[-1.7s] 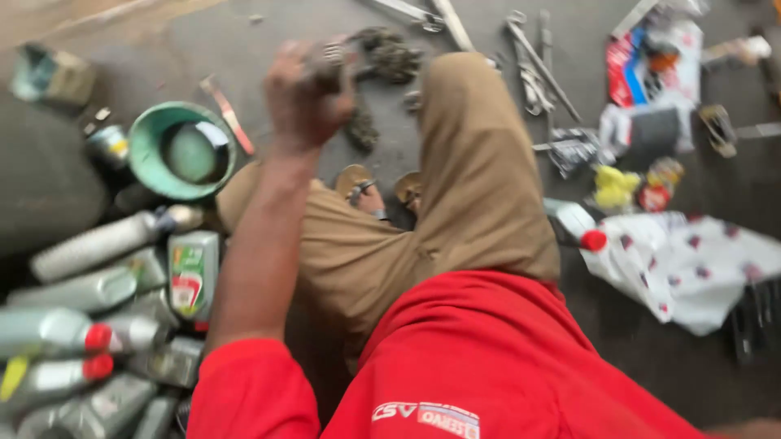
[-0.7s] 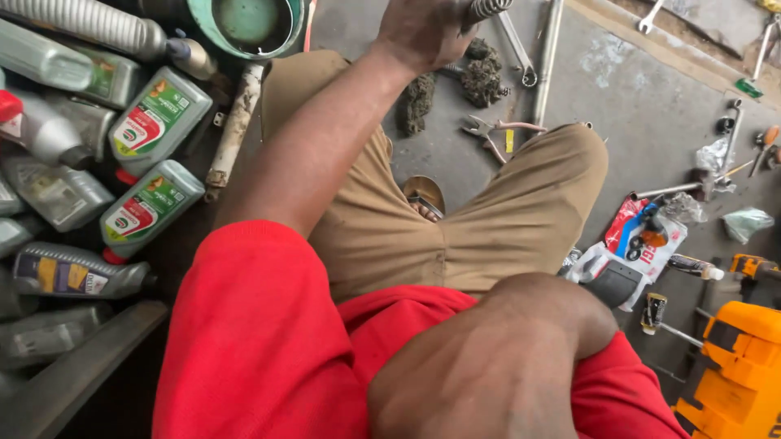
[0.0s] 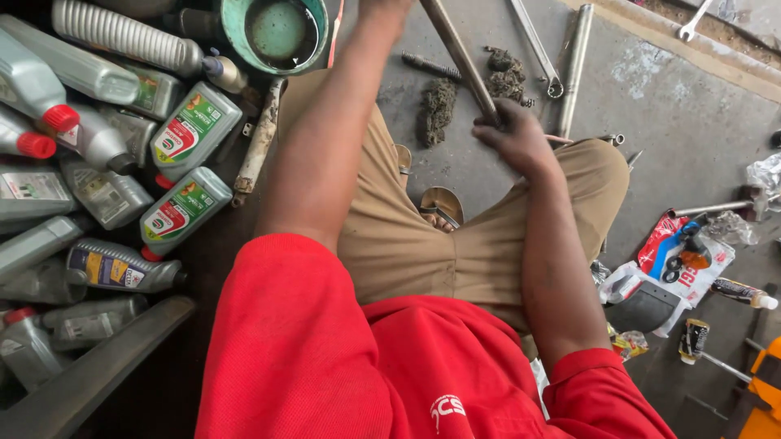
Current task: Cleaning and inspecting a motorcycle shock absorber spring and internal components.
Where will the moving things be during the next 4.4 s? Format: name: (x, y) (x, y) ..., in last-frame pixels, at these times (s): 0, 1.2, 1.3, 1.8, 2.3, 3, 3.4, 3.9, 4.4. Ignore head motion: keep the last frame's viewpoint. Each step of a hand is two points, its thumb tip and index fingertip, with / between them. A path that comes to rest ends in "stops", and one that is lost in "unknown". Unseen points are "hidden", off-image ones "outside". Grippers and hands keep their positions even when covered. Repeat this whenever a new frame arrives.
long metal coil spring: (444, 29) (440, 42) (453, 36) (435, 34) (410, 20) (415, 27) (417, 34) (419, 39) (420, 40)
dark greasy cotton rag: hidden (455, 17) (476, 30) (540, 81) (500, 103) (493, 111) (493, 103) (505, 100) (489, 110)
left hand: outside/(447, 12) outside/(452, 3) outside/(480, 12) outside outside outside outside stops
right hand: (471, 131)/(481, 105) (452, 118)/(447, 136) (489, 93)/(460, 98) (545, 85)/(551, 72) (491, 106)/(503, 85) (506, 107)/(503, 85) (489, 115)/(497, 84) (488, 105)/(503, 95) (480, 109)/(493, 90)

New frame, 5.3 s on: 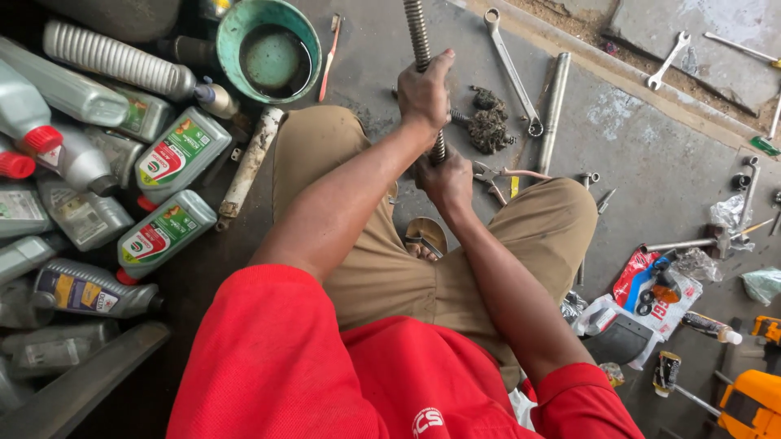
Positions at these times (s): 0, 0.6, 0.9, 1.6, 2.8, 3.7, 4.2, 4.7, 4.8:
long metal coil spring: (423, 63) (426, 65) (410, 58) (412, 87) (424, 108) (426, 108) (427, 107) (444, 120) (447, 122)
dark greasy cotton rag: (426, 172) (420, 189) (459, 151) (506, 166) (482, 150) (490, 158) (480, 186) (448, 216) (445, 217)
left hand: (444, 49)/(437, 77) (455, 52)/(447, 74) (434, 35)/(432, 61) (420, 40)/(417, 69) (416, 52)/(416, 74) (418, 51)/(417, 73) (419, 52)/(418, 72) (443, 55)/(437, 82) (450, 56)/(442, 85)
right hand: (421, 155)/(433, 157) (425, 160)/(420, 165) (466, 134)/(456, 139) (510, 147)/(519, 156) (484, 152)/(486, 138) (489, 160)/(493, 157) (483, 155)/(488, 156) (442, 191)/(440, 200) (439, 193)/(438, 201)

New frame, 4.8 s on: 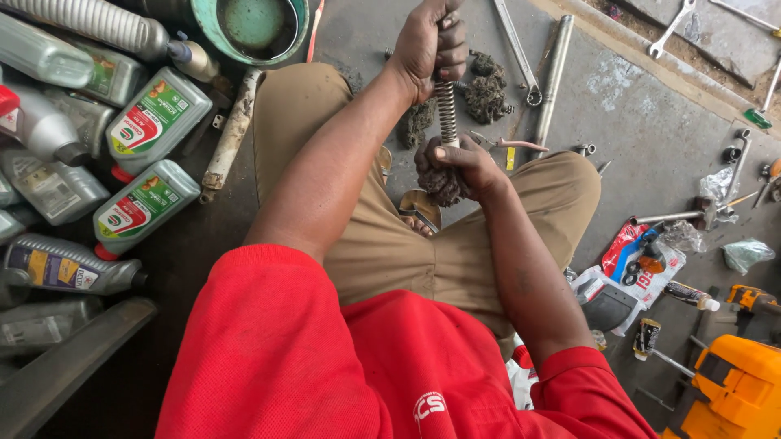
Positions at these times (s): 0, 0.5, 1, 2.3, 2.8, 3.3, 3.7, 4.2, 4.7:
long metal coil spring: (444, 71) (435, 16) (423, 7) (394, 13) (402, 20) (401, 29) (402, 32) (404, 37) (407, 42)
dark greasy cotton rag: (439, 177) (428, 172) (435, 155) (460, 154) (477, 119) (488, 103) (480, 102) (473, 107) (493, 98)
left hand: outside/(439, 28) (466, 18)/(455, 42) (458, 12)/(449, 39) outside/(416, 20) outside/(416, 19) outside/(413, 20) outside/(413, 19) outside/(409, 18) outside/(411, 17)
right hand: (434, 151)/(432, 160) (420, 141)/(424, 158) (419, 135)/(428, 145) (466, 106)/(456, 117) (492, 103)/(491, 83) (482, 109)/(497, 86) (488, 102)/(497, 103) (484, 115)/(499, 88) (492, 107)/(506, 85)

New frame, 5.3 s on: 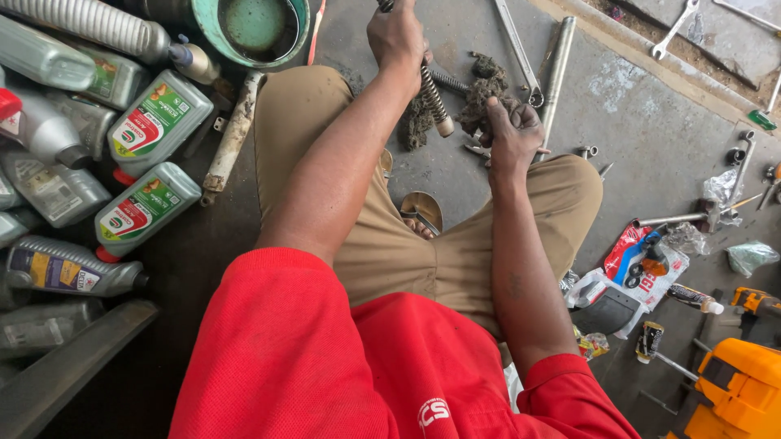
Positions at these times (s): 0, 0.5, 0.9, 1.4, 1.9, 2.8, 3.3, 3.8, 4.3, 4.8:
long metal coil spring: (410, 49) (408, 32) (407, 35) (411, 49) (411, 52) (409, 44) (400, 14) (397, 17) (398, 21) (395, 25)
dark greasy cotton rag: (486, 112) (495, 102) (491, 101) (487, 107) (487, 129) (481, 116) (484, 132) (488, 126) (469, 124) (461, 125)
right hand: (494, 101)/(513, 125) (493, 108)/(505, 101) (493, 107)/(507, 96) (484, 107)/(499, 85) (515, 97)/(491, 96) (490, 113)/(486, 85) (487, 107)/(494, 109) (493, 103)/(504, 85) (462, 119)/(475, 97) (442, 139)/(472, 96)

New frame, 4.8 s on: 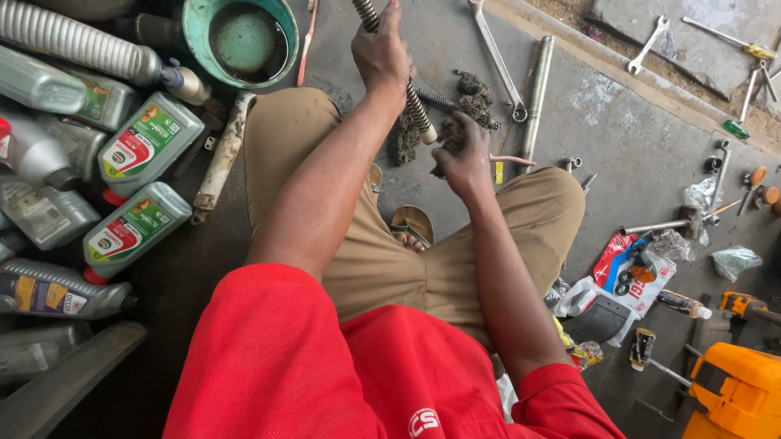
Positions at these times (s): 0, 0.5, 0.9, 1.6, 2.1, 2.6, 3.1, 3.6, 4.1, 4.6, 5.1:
long metal coil spring: (383, 46) (392, 55) (392, 60) (393, 59) (395, 60) (398, 68) (403, 74) (404, 75) (399, 67) (391, 55) (385, 37)
dark greasy cotton rag: (450, 139) (487, 121) (486, 138) (461, 154) (460, 156) (473, 132) (478, 128) (473, 123) (468, 119) (468, 135) (481, 126)
left hand: (395, 3)/(392, 33) (397, 4)/(396, 33) (395, 7)/(393, 35) (394, 7)/(395, 37) (396, 7)/(394, 37) (395, 12)/(394, 35) (394, 16)/(393, 39) (396, 20)/(395, 43) (395, 14)/(393, 38) (400, 7)/(399, 35) (402, 5)/(402, 32)
right hand: (432, 153)/(460, 111) (493, 115)/(508, 112) (486, 126)/(495, 123) (473, 120)/(475, 116) (472, 120)/(476, 116) (482, 126)/(482, 108) (482, 128)/(497, 102) (475, 136)/(493, 101) (473, 124)/(497, 111) (485, 126)/(498, 142) (489, 124)/(512, 95)

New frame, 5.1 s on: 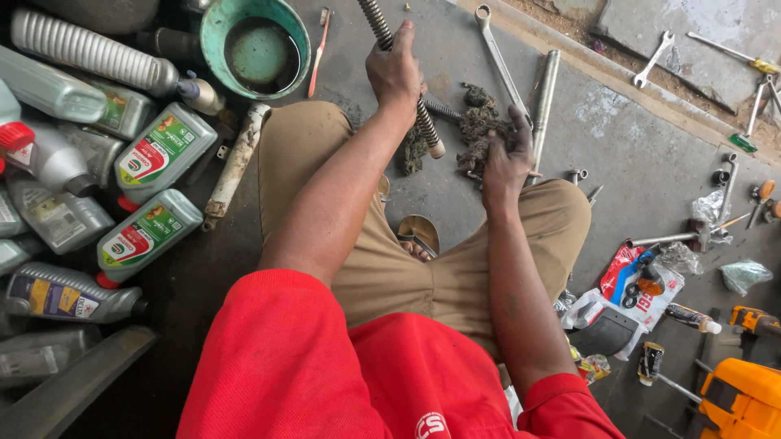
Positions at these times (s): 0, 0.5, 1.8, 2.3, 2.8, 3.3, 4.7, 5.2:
long metal coil spring: (390, 54) (389, 50) (386, 45) (391, 49) (403, 48) (414, 41) stops
dark greasy cotton rag: (484, 139) (475, 150) (470, 161) (442, 163) (423, 158) (427, 184) (438, 192) (438, 192)
left hand: (408, 23)/(407, 48) (408, 25)/(407, 50) (406, 23)/(407, 47) (409, 25)/(408, 52) (428, 33)/(421, 55) (442, 42)/(433, 63) (443, 43)/(438, 59) (442, 43)/(439, 59)
right hand: (493, 137)/(515, 108) (477, 154)/(486, 120) (461, 145)/(465, 133) (414, 166)/(438, 145) (405, 160)/(439, 156) (413, 158)/(428, 175) (416, 164)/(433, 187) (415, 163)/(433, 185)

